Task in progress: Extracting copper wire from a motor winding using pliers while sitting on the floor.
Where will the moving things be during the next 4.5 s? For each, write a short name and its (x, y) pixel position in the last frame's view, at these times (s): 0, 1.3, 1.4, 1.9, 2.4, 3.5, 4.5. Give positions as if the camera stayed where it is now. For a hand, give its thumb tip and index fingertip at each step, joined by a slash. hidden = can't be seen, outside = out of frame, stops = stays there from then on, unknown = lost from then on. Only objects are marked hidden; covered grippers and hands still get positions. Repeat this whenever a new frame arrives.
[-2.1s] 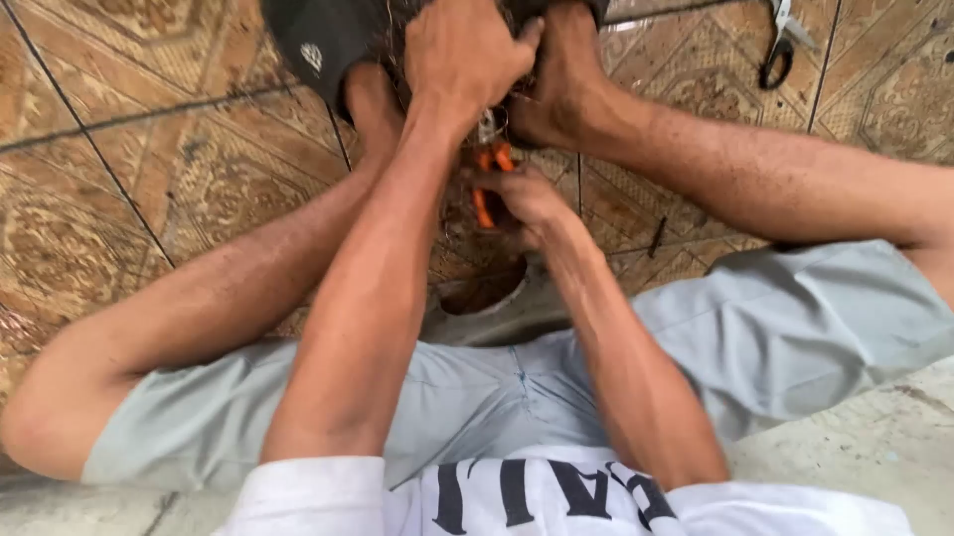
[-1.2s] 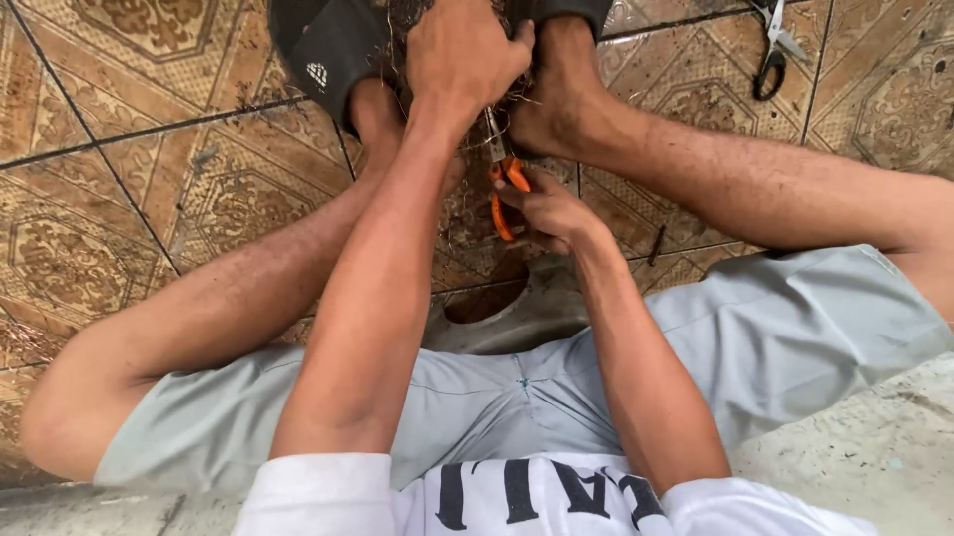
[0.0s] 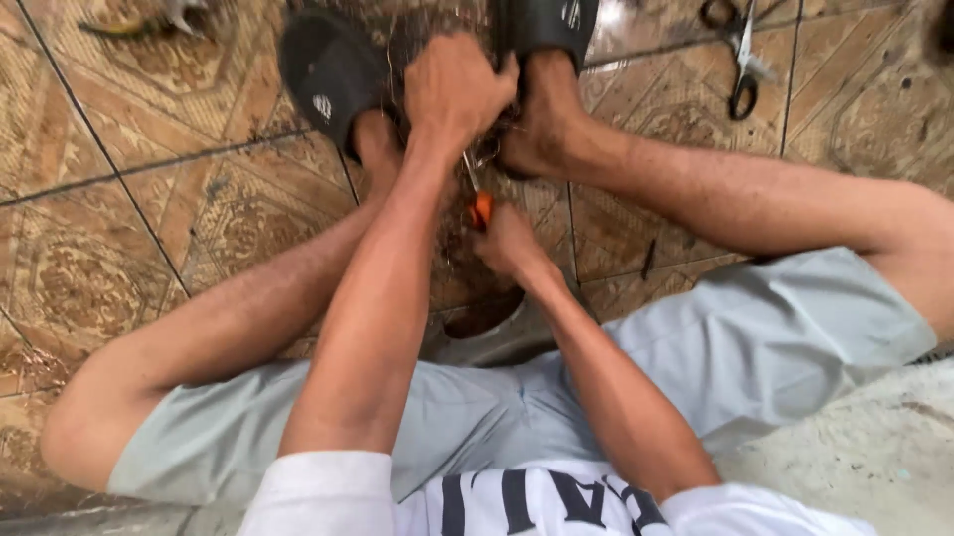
orange-handled needle-nose pliers: (479, 201) (503, 198) (502, 196) (491, 196) (479, 196) (515, 178) (513, 172)
left hand: (506, 57)/(469, 76) (508, 58)/(473, 77) (509, 58)/(474, 77) (509, 59)/(472, 74) (510, 55)/(473, 73) (509, 56)/(477, 70) (509, 11)/(482, 83)
right hand: (476, 241)/(478, 229) (501, 216)/(502, 215) (502, 214)/(503, 214) (484, 211)/(488, 212) (486, 239)/(487, 223) (520, 209)/(518, 198) (518, 201)/(523, 191)

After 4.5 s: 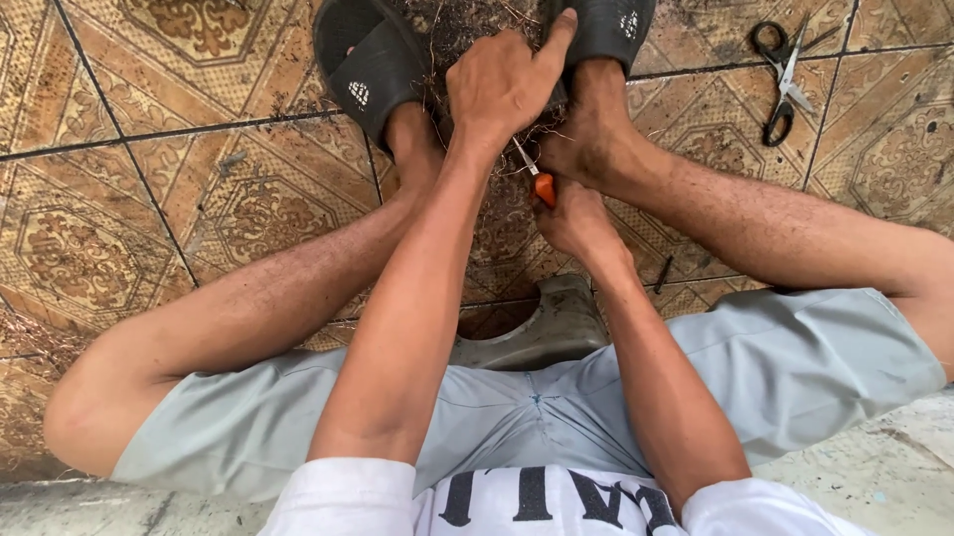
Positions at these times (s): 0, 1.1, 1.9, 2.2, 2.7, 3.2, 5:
orange-handled needle-nose pliers: (541, 182) (519, 181) (523, 195) (519, 187) (518, 202) (497, 182) (509, 189)
left hand: (567, 23)/(524, 90) (559, 68)/(519, 62) (560, 75)/(523, 85) (563, 74)/(526, 77) (555, 75)/(516, 78) unknown
right hand: (544, 212)/(549, 201) (506, 215)/(520, 198) (503, 199)/(507, 190) (515, 211)/(520, 199) (509, 198)/(504, 189) (490, 200)/(493, 195) (499, 173)/(492, 173)

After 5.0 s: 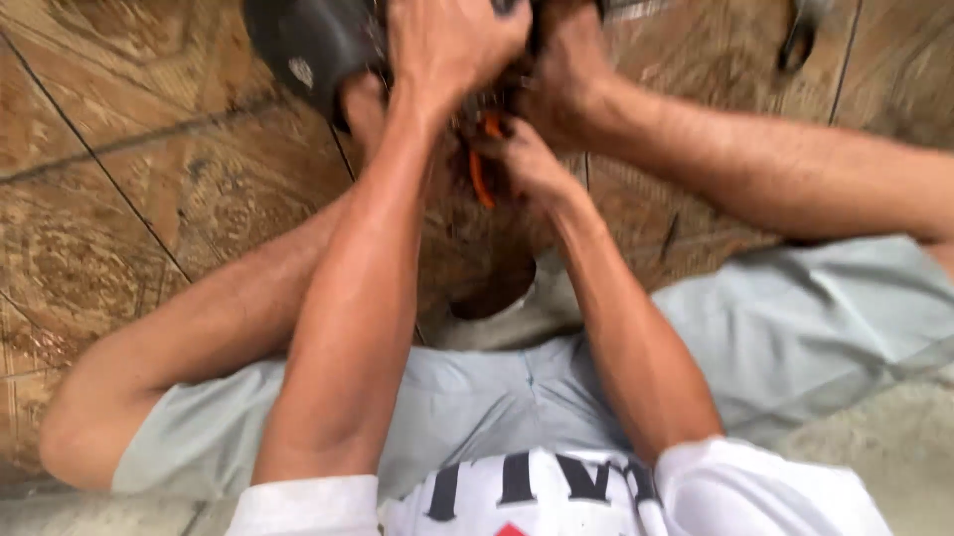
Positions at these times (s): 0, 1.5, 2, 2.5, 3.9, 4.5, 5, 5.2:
orange-handled needle-nose pliers: (486, 146) (499, 133) (488, 142) (478, 124) (497, 148) (517, 165) (520, 134) (503, 123)
motor stator with copper winding: hidden (477, 61) (474, 71) (491, 48) (466, 39) (477, 52) (488, 42) (480, 39)
right hand: (472, 129)/(466, 130) (527, 73)/outside (491, 106)/(497, 101) (478, 140)/(466, 132) (480, 172)/(481, 169) (506, 172)/(514, 186) (532, 129)/(536, 120) (523, 127)/(521, 120)

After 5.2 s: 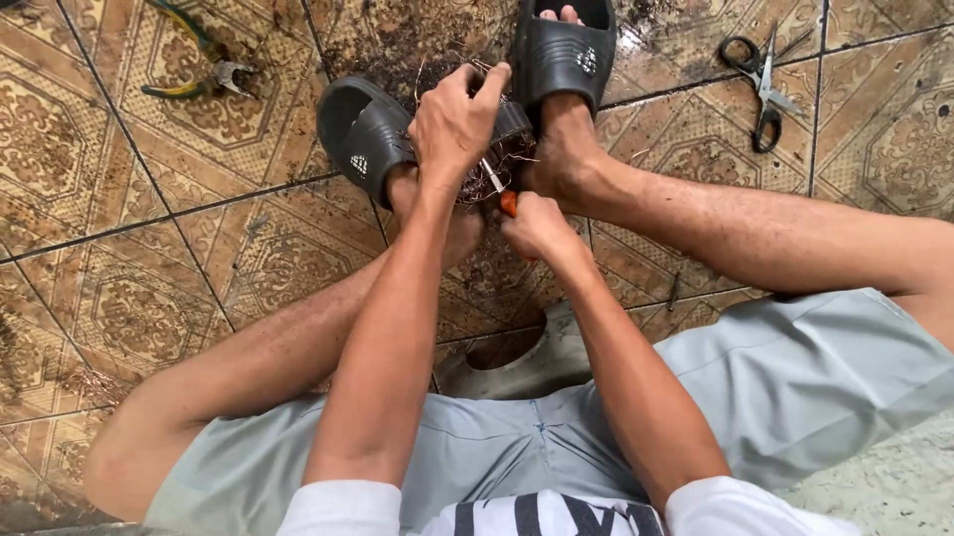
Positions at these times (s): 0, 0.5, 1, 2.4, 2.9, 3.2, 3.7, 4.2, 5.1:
orange-handled needle-nose pliers: (504, 195) (496, 211) (496, 221) (493, 193) (506, 209) (498, 208) (527, 368) (526, 231) (528, 326)
left hand: (499, 67)/(482, 86) (515, 90)/(483, 101) (502, 89)/(486, 94) (509, 96)/(489, 93) (503, 91)/(490, 98) (504, 88)/(485, 103) (498, 74)/(476, 88) (495, 80)/(483, 98) (504, 71)/(495, 84)
right hand: (521, 199)/(519, 193) (501, 240)/(499, 239) (499, 248)/(498, 239) (487, 213)/(496, 214) (492, 212)/(496, 213) (493, 195)/(482, 191) (513, 385)/(515, 375) (520, 237)/(522, 240) (531, 349)/(534, 337)

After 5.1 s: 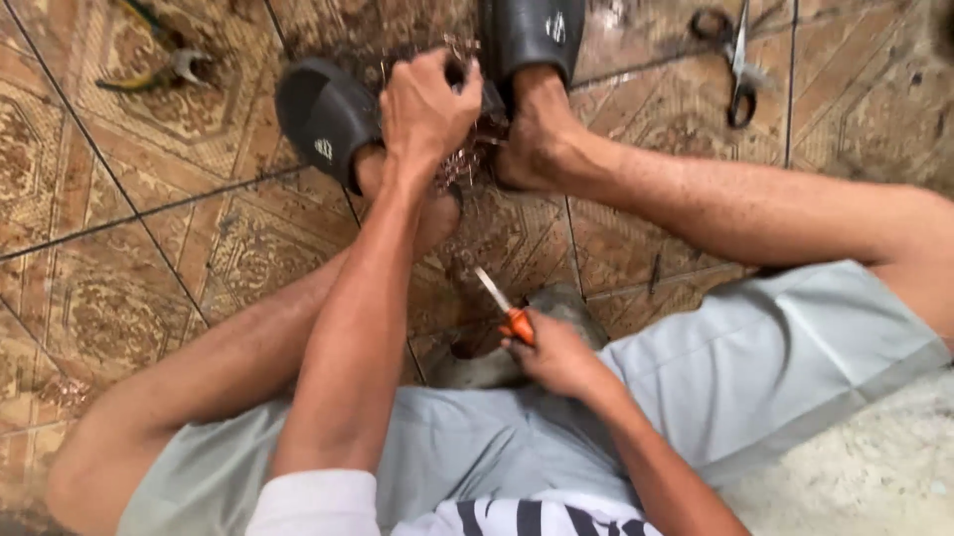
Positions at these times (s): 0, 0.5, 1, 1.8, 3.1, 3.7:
orange-handled needle-nose pliers: (511, 317) (494, 204) (488, 181) (476, 176) stops
motor stator with copper winding: (459, 116) (448, 104) (445, 103) (446, 108) (452, 115) (454, 113)
left hand: (471, 63)/(463, 77) (464, 60)/(448, 68) (461, 55)/(442, 53) (464, 60)/(452, 64) (469, 66)/(456, 83) (468, 69)/(454, 71)
right hand: (515, 340)/(518, 328) (490, 216)/(492, 215) (483, 204)/(487, 208) (475, 168)/(472, 187) (472, 169)/(460, 176) (475, 170)/(466, 170)

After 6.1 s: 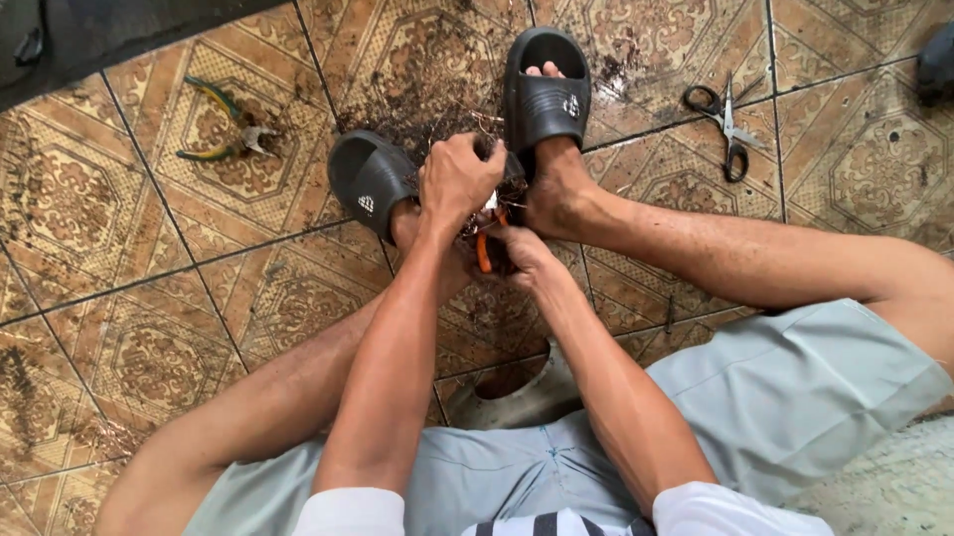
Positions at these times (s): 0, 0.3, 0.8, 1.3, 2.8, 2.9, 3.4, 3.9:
orange-handled needle-nose pliers: (492, 226) (500, 231) (523, 268) (507, 241) (500, 236) (507, 249) (522, 286) (529, 272)
motor stator with copper winding: (480, 176) (471, 165) (471, 158) (467, 166) stops
left hand: (495, 139)/(486, 168) (489, 132)/(483, 156) (499, 125)/(481, 147) (494, 130)/(481, 152) (495, 135)/(478, 154) (497, 136)/(477, 150) stops
right hand: (516, 190)/(520, 141) (489, 247)/(498, 250) (513, 285)/(516, 294) (515, 228)/(510, 212) (527, 192)/(513, 124) (528, 191)/(512, 127) (509, 186)/(497, 129) (528, 299)/(539, 297)

